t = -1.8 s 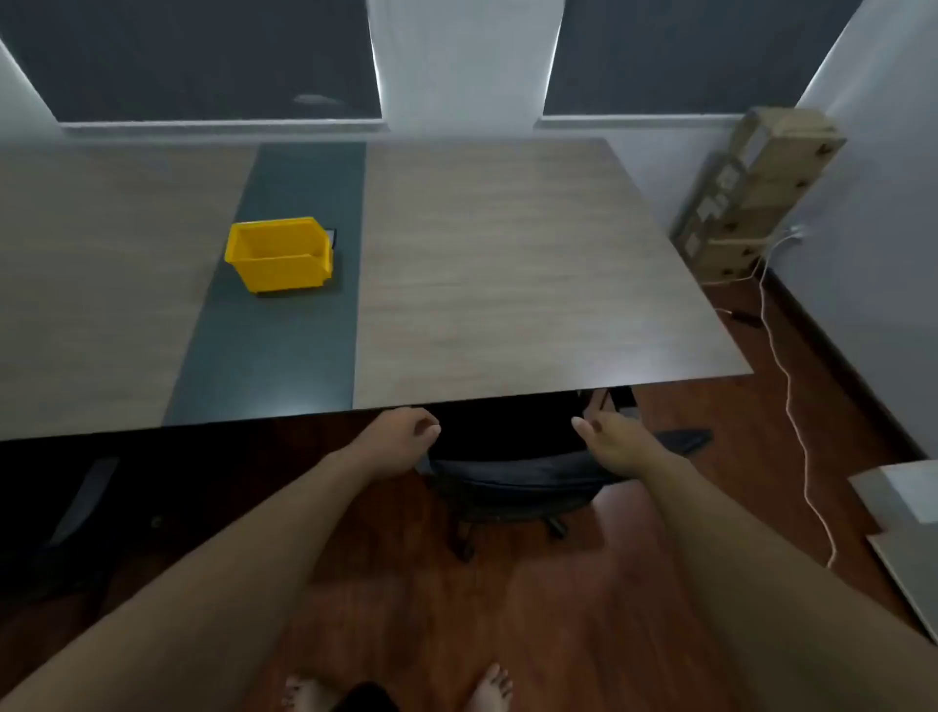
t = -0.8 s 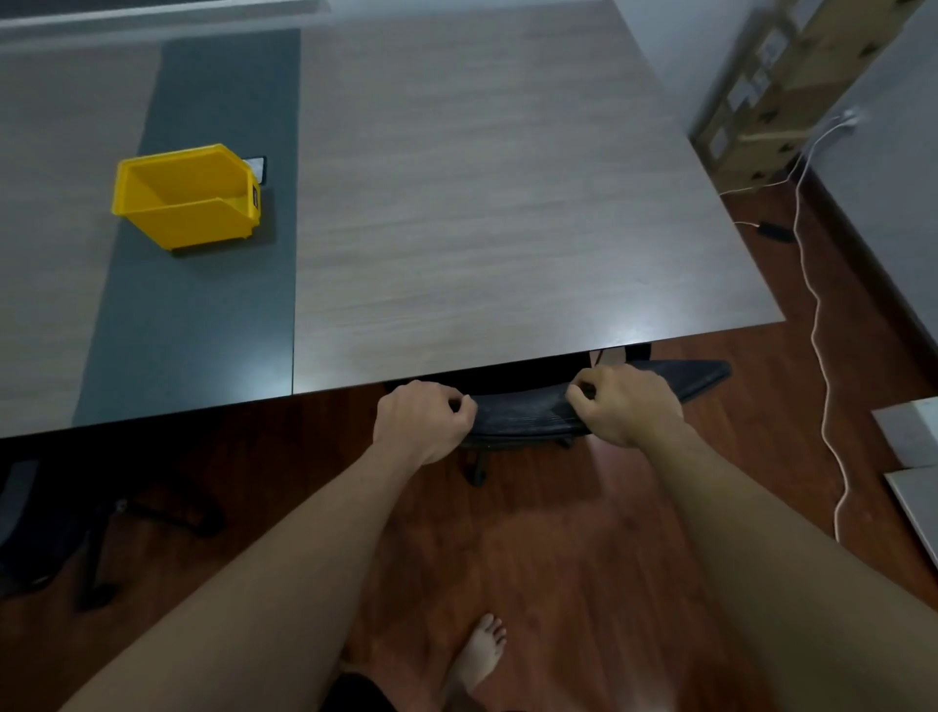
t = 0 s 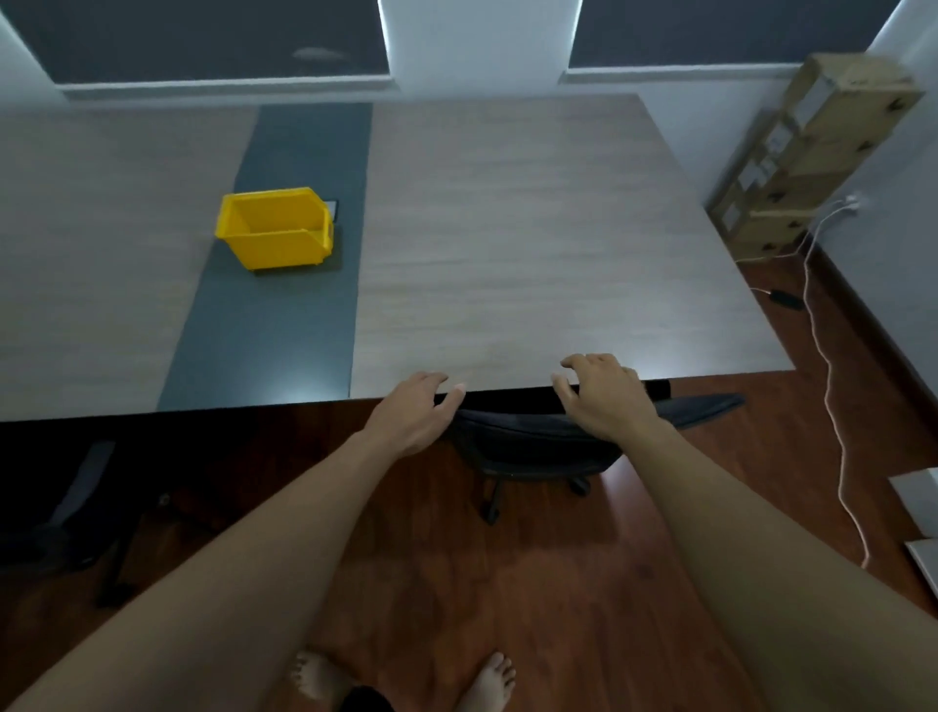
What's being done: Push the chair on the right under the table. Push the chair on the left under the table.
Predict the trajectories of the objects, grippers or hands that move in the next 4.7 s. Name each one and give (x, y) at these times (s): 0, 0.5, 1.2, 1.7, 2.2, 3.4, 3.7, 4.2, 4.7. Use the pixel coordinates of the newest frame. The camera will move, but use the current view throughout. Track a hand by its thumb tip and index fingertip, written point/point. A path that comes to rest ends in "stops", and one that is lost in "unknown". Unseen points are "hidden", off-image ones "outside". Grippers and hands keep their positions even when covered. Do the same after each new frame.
black mesh office chair: (51, 514) (51, 514) (51, 514) (51, 514) outside (22, 483) (37, 475) (58, 465) (9, 488)
left hand: (464, 385)/(444, 375) (121, 412)/(119, 396) outside outside outside outside outside outside outside
right hand: (557, 375)/(566, 365) (289, 349)/(323, 330) outside outside outside outside outside outside (74, 383)/(136, 389)

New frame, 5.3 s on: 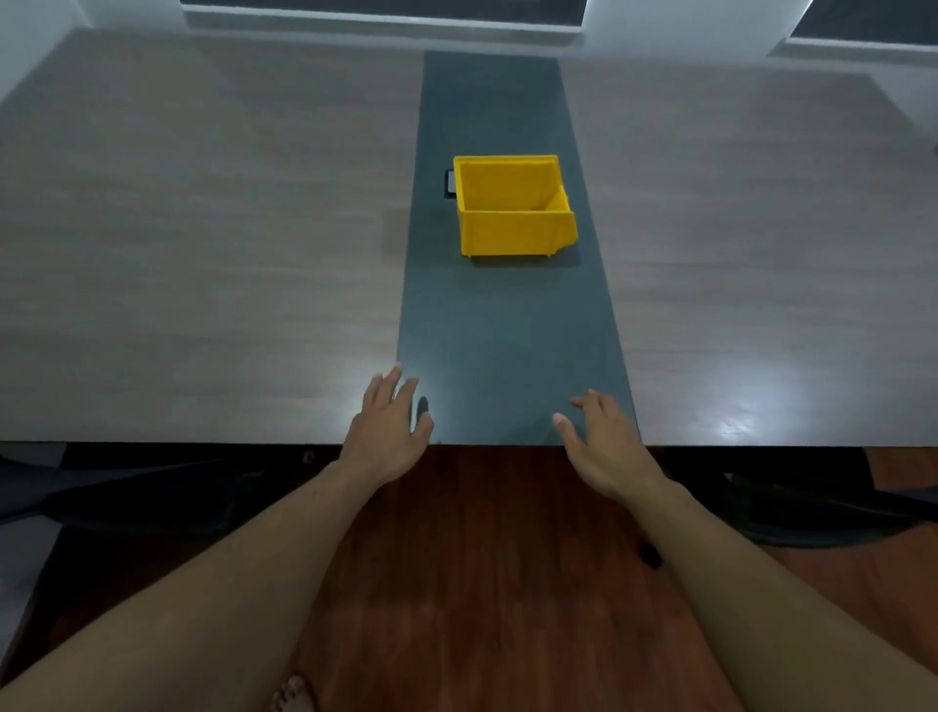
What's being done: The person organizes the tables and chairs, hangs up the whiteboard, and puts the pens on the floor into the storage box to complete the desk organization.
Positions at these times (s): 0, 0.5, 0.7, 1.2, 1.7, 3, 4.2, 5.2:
long wooden table with gray stripe: (506, 228) (506, 228) (506, 228) (506, 228) (507, 292) (506, 307) (508, 274) (502, 192)
left hand: (428, 412)/(412, 376) (429, 403)/(424, 364) (429, 401)/(424, 362) (430, 399)/(424, 361) (432, 393)/(427, 358) (430, 366)/(427, 335) (430, 357)/(428, 322) (435, 335)/(420, 314)
right hand: (557, 417)/(572, 403) (553, 408)/(567, 369) (555, 407)/(569, 368) (554, 406)/(568, 365) (555, 403)/(567, 362) (551, 380)/(563, 339) (548, 364)/(564, 326) (547, 326)/(575, 314)

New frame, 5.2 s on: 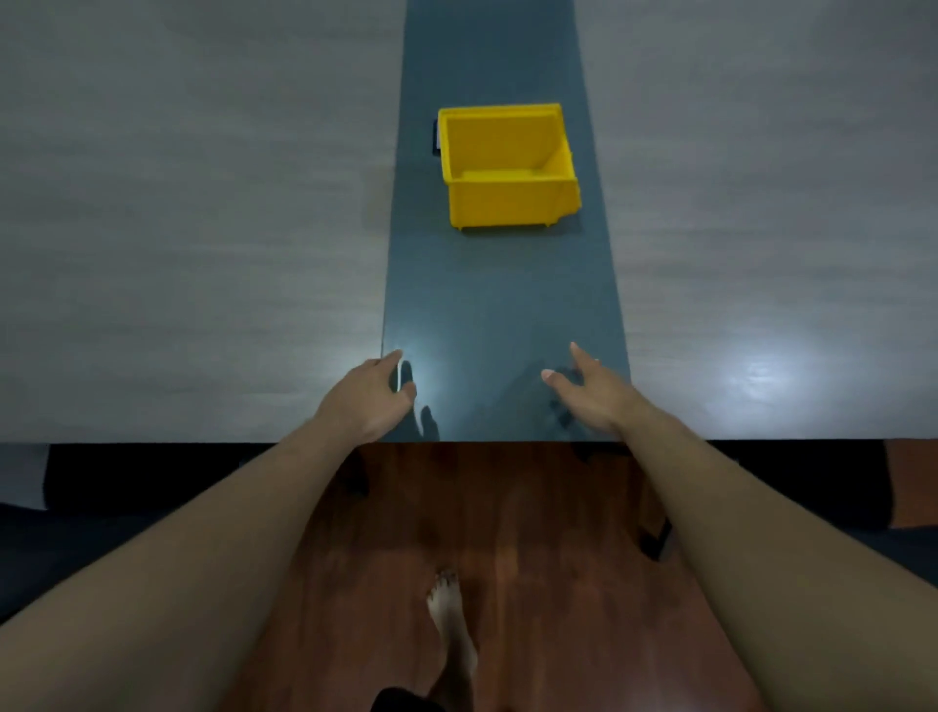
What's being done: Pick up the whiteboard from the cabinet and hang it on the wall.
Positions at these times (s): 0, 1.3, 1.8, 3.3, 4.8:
right hand: (543, 368)/(577, 343) outside unknown

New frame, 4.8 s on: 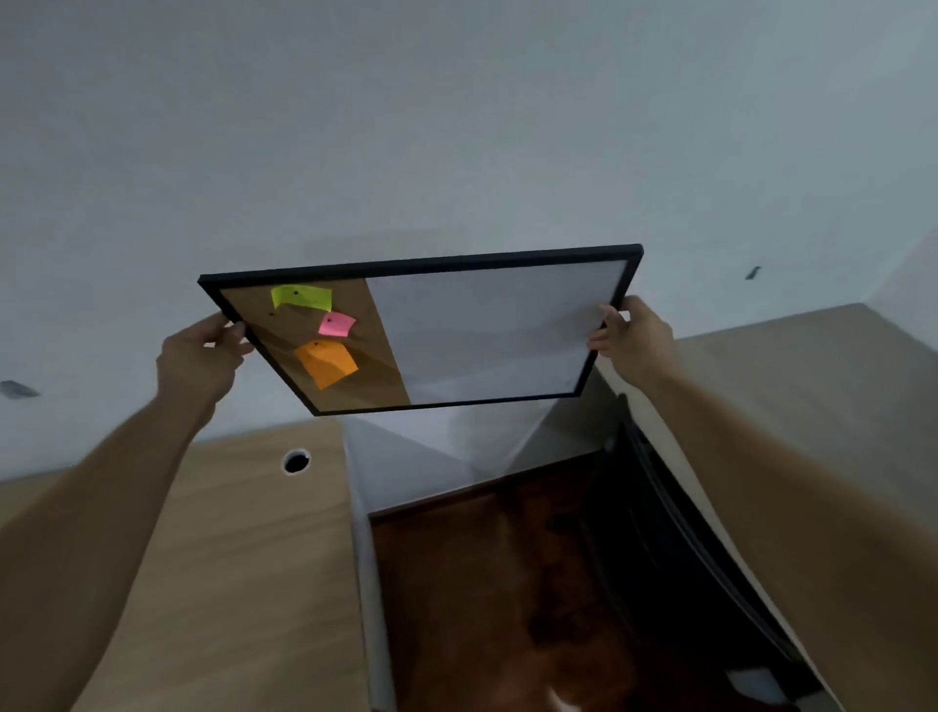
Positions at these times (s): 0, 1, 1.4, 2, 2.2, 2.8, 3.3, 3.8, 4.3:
framed whiteboard with cork panel: (432, 335) (623, 340) (603, 329) (596, 311) (605, 309) (657, 296) (683, 290) (697, 288) (696, 286)
left hand: (236, 328)/(238, 313) (501, 321)/(498, 317) (500, 318)/(493, 320) (509, 307)/(511, 333) (525, 298)/(523, 336) (587, 286)/(583, 323) (615, 286)/(607, 316) (624, 280)/(617, 306) (627, 281)/(620, 313)
right hand: (611, 327)/(608, 324) (751, 326)/(749, 331) (711, 305)/(708, 313) (676, 275)/(680, 285) (654, 304)/(659, 310) (673, 307)/(665, 320) (680, 308)/(660, 321) (682, 303)/(661, 315) (679, 302)/(659, 307)

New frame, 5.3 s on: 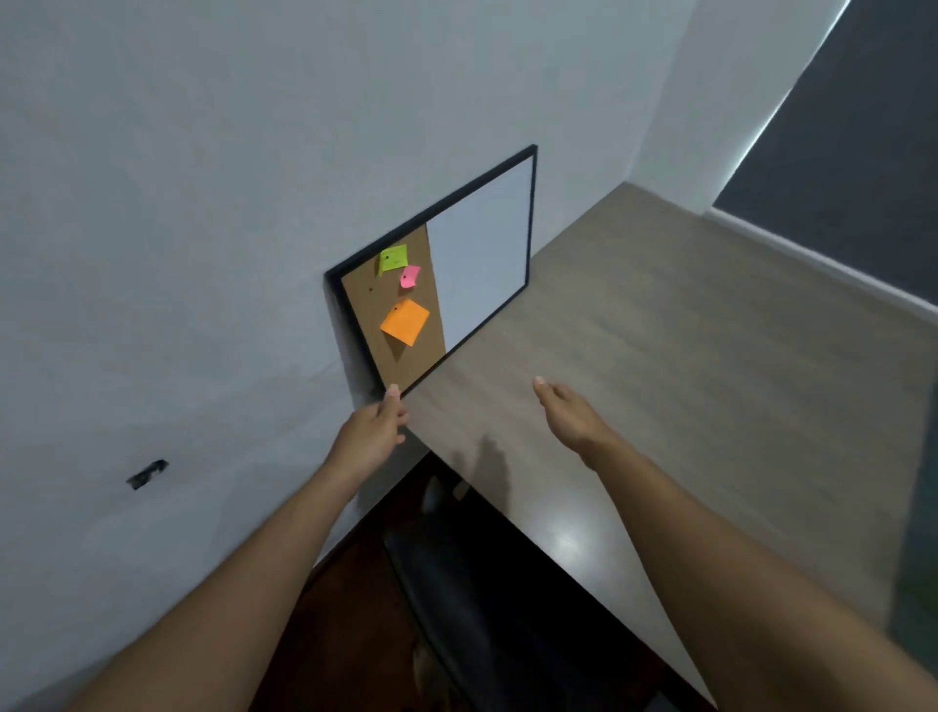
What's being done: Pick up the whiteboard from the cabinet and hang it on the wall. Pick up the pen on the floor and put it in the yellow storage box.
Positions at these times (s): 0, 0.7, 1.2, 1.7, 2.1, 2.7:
left hand: (396, 385)/(410, 411) (646, 569)/(626, 575) outside outside outside unknown
right hand: (537, 378)/(535, 394) (834, 675)/(807, 697) outside outside unknown

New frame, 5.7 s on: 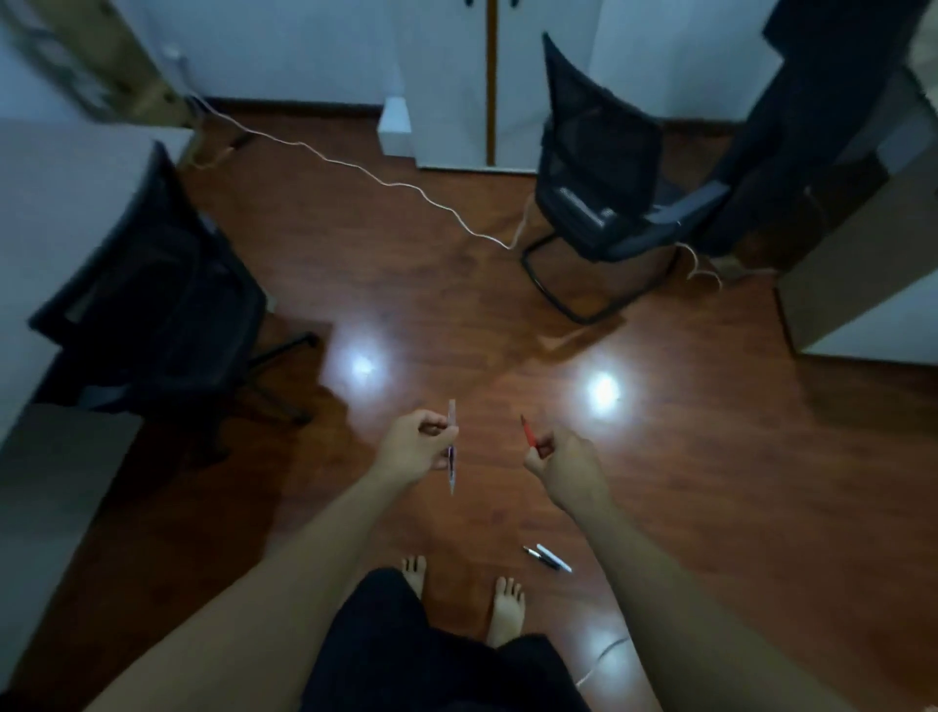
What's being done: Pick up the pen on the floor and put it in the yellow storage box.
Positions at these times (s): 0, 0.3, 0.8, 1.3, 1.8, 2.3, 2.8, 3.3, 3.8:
clear pen: (451, 446) (319, 461) (24, 576) outside outside outside outside outside outside
red pen: (531, 437) (413, 433) (143, 485) outside outside outside outside outside hidden
left hand: (450, 436)/(443, 432) (320, 445)/(312, 446) (24, 559)/(29, 555) outside outside outside outside outside outside
right hand: (527, 448)/(539, 443) (410, 435)/(419, 426) (147, 499)/(149, 488) outside outside outside outside outside outside

